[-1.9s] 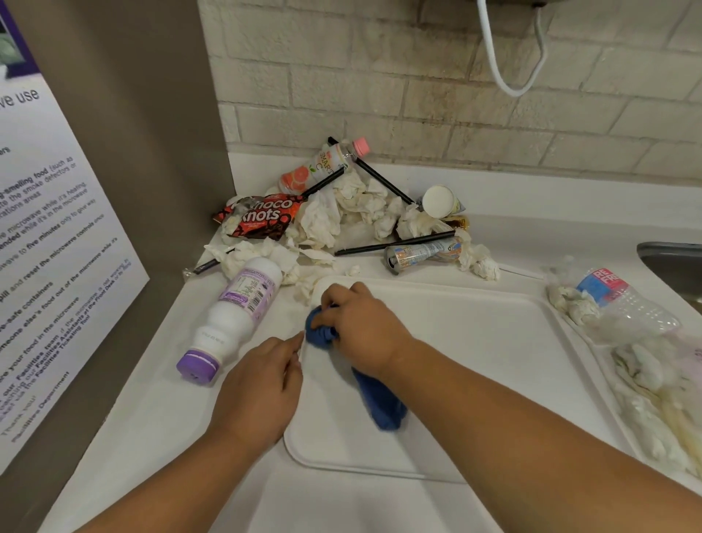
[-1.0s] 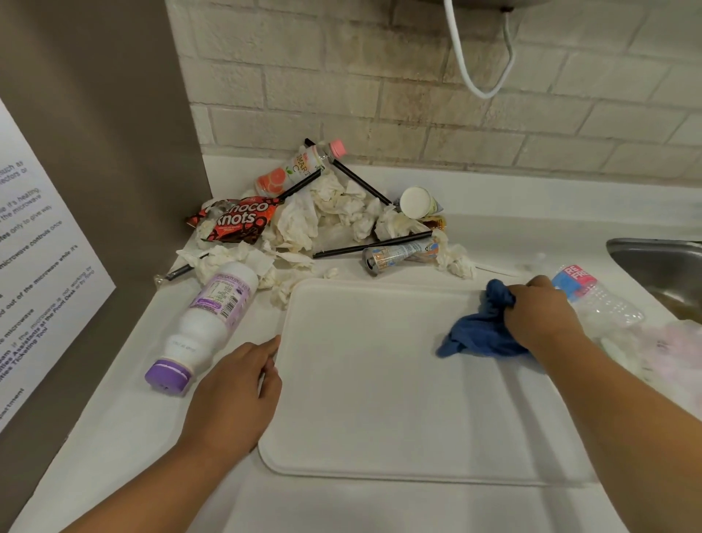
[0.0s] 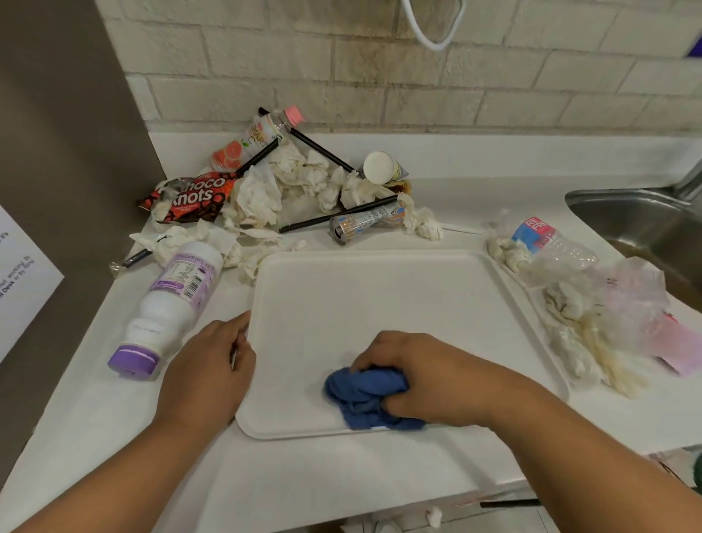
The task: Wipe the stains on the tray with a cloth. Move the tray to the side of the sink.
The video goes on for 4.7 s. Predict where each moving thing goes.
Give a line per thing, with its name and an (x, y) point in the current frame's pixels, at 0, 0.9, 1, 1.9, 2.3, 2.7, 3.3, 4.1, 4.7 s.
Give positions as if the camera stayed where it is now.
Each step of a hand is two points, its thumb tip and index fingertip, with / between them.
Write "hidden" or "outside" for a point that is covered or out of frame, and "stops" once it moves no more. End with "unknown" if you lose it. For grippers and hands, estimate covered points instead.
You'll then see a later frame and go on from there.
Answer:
blue cloth: (370, 397) (591, 368) (634, 368) (498, 349) (666, 380) outside outside hidden hidden
white tray: (389, 335) (389, 335) (389, 335) (389, 335) (389, 335) (389, 335) (389, 335) (403, 340) (398, 333)
left hand: (241, 341)/(257, 309) (297, 315)/(306, 279) (336, 308)/(349, 273) (388, 336)/(382, 313) (361, 337)/(356, 313) (517, 356)/(528, 333) (684, 393)/outside (264, 355)/(258, 332) (223, 362)/(228, 338)
right hand: (385, 396)/(350, 380) (581, 344)/(566, 299) (617, 330)/(610, 291) (495, 318)/(477, 312) (654, 359)/(621, 341) outside outside (543, 335)/(532, 325) (560, 318)/(559, 318)

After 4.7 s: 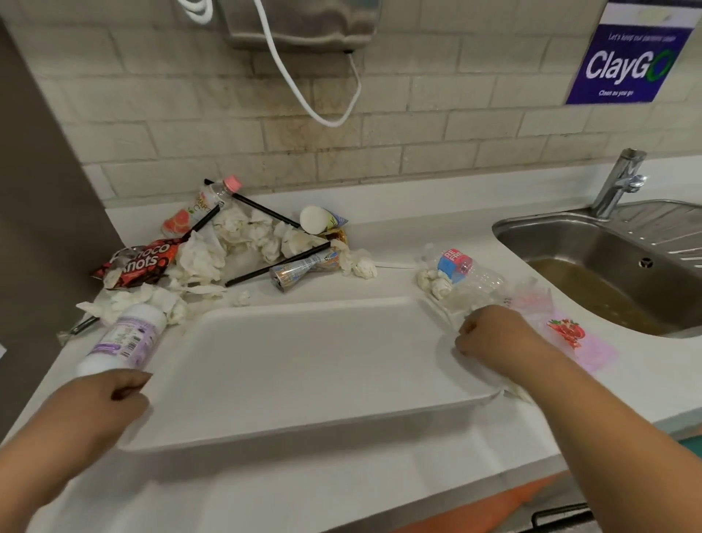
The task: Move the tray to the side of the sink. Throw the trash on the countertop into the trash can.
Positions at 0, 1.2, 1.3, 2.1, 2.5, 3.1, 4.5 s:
white tray: (310, 368) (542, 203) (542, 207) (468, 239) (433, 247) (426, 249) (433, 246)
clear water bottle with blue and pink label: (465, 271) (465, 271) (465, 271) (465, 271) (465, 271) (465, 271) (417, 276)
left hand: (143, 413)/(155, 391) (435, 232)/(429, 226) (440, 233)/(433, 227) (406, 277)/(390, 257) (390, 280)/(364, 258) (386, 281)/(356, 258) (382, 297)/(373, 288)
right hand: (461, 338)/(465, 339) (655, 201)/(648, 194) (652, 207)/(645, 201) (552, 224)/(544, 219) (521, 253)/(506, 236) (513, 264)/(500, 234) (431, 278)/(414, 251)

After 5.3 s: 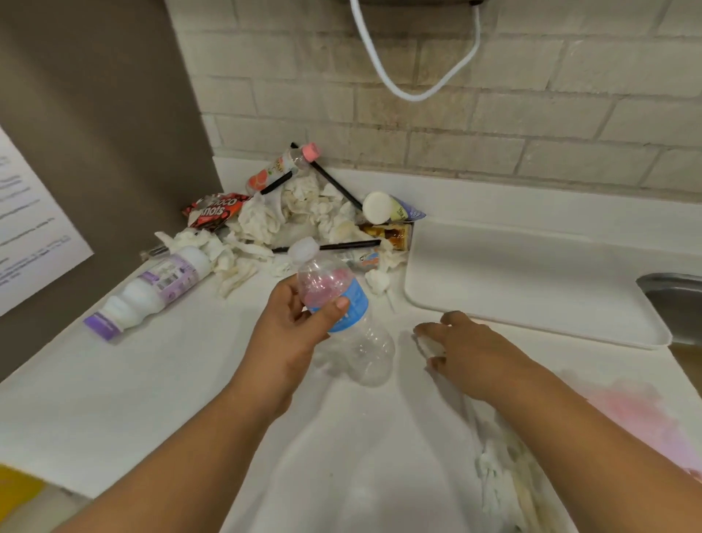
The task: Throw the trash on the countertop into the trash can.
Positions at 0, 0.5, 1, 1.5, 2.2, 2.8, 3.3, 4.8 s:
clear water bottle with blue and pink label: (342, 311) (293, 349) (86, 412) outside outside outside outside outside
small crumpled white tissue: (430, 346) (439, 326) (181, 408) outside outside outside hidden hidden
left hand: (347, 304)/(328, 276) (292, 339)/(281, 309) (71, 405)/(108, 346) outside outside outside outside outside
right hand: (428, 354)/(414, 325) (454, 314)/(445, 317) (275, 361)/(259, 374) outside outside outside outside outside

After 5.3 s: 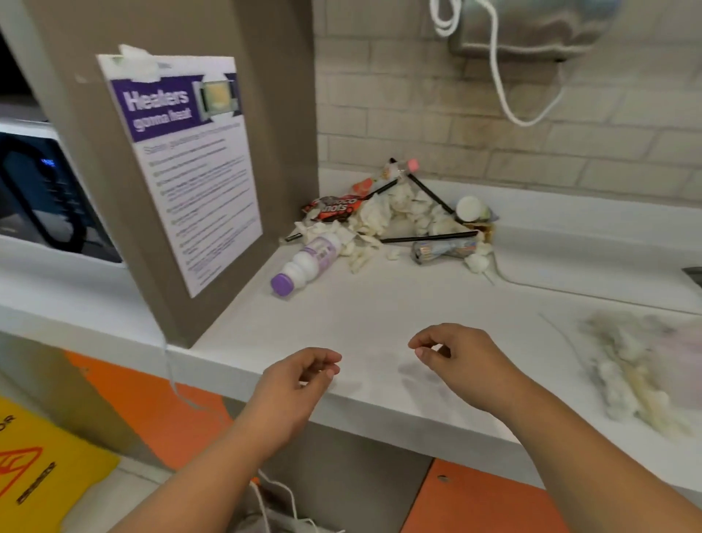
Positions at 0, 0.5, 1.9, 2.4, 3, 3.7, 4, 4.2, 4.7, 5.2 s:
white and yellow-stained tissue bunch: (634, 393) (634, 393) (503, 346) (504, 357) (487, 342) (298, 357) (177, 431) (139, 479) outside outside
white bendy straw: (562, 335) (562, 335) (562, 335) (540, 341) (540, 329) (341, 339) (247, 414) (220, 460) (232, 516) (227, 515)
left hand: (334, 370)/(343, 358) (468, 346)/(479, 339) (512, 344)/(509, 320) (535, 378)/(496, 321) (481, 334)/(479, 328) (282, 349)/(301, 344) (162, 430)/(176, 423) (126, 484)/(139, 473) outside/(133, 530) outside
right hand: (417, 344)/(405, 345) (618, 316)/(605, 311) (577, 350)/(561, 329) (579, 365)/(564, 357) (575, 347)/(556, 329) (384, 346)/(366, 341) (276, 409)/(249, 407) (247, 447)/(232, 454) (243, 506)/(242, 510) (223, 514)/(220, 514)

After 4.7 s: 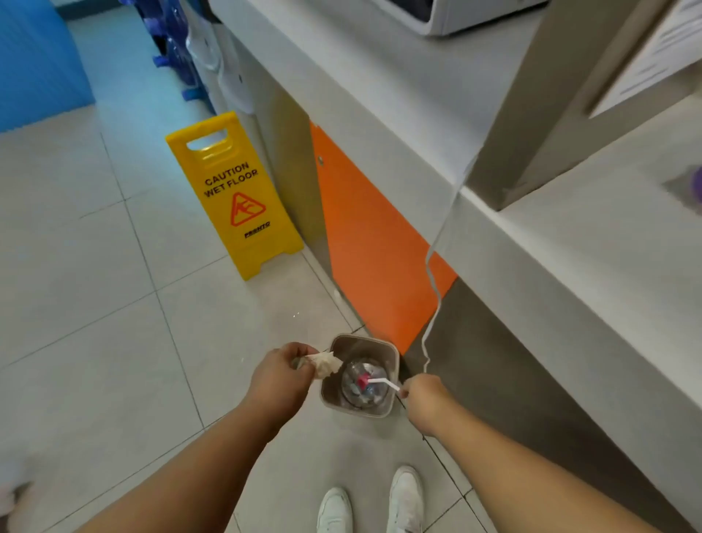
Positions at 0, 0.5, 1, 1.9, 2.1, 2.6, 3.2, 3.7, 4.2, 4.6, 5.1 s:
white and yellow-stained tissue bunch: (321, 364) (322, 378) (345, 383) (354, 395) stops
white bendy straw: (384, 382) (373, 367) (365, 368) (352, 370) stops
left hand: (311, 361)/(322, 356) (309, 366)/(318, 360) (331, 344)/(353, 351) (327, 355)/(337, 349) (319, 337)/(331, 330) (632, 361)/(668, 354) unknown
right hand: (411, 401)/(404, 398) (378, 375)/(373, 369) (335, 368)/(331, 354) (379, 361)/(369, 359) (407, 353)/(393, 347) outside unknown

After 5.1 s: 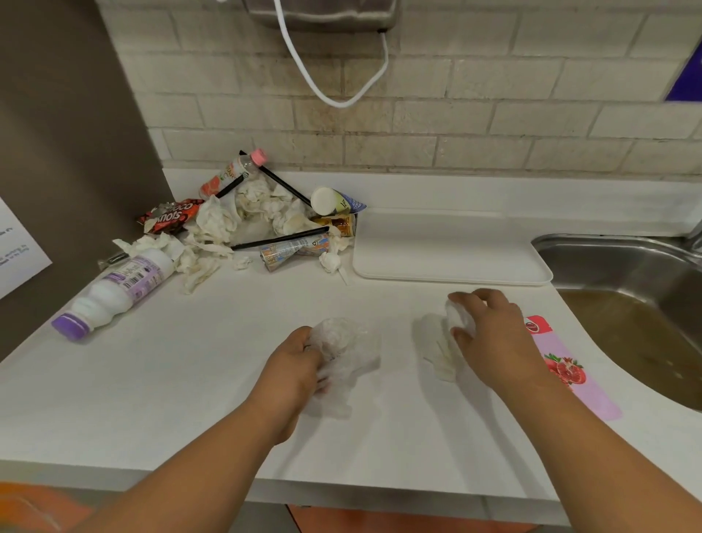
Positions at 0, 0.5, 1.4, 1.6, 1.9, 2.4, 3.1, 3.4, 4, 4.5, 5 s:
crumpled clear plastic bag: (342, 360) (241, 359) outside outside outside outside outside outside outside outside hidden
balled-up white tissue: (460, 319) (308, 327) outside outside outside outside hidden hidden hidden hidden hidden
left hand: (314, 364)/(330, 352) (220, 388)/(214, 353) outside outside outside outside outside outside outside outside (37, 423)/(64, 410)
right hand: (458, 324)/(451, 290) (303, 339)/(298, 300) outside outside outside outside outside outside outside outside (209, 374)/(197, 371)

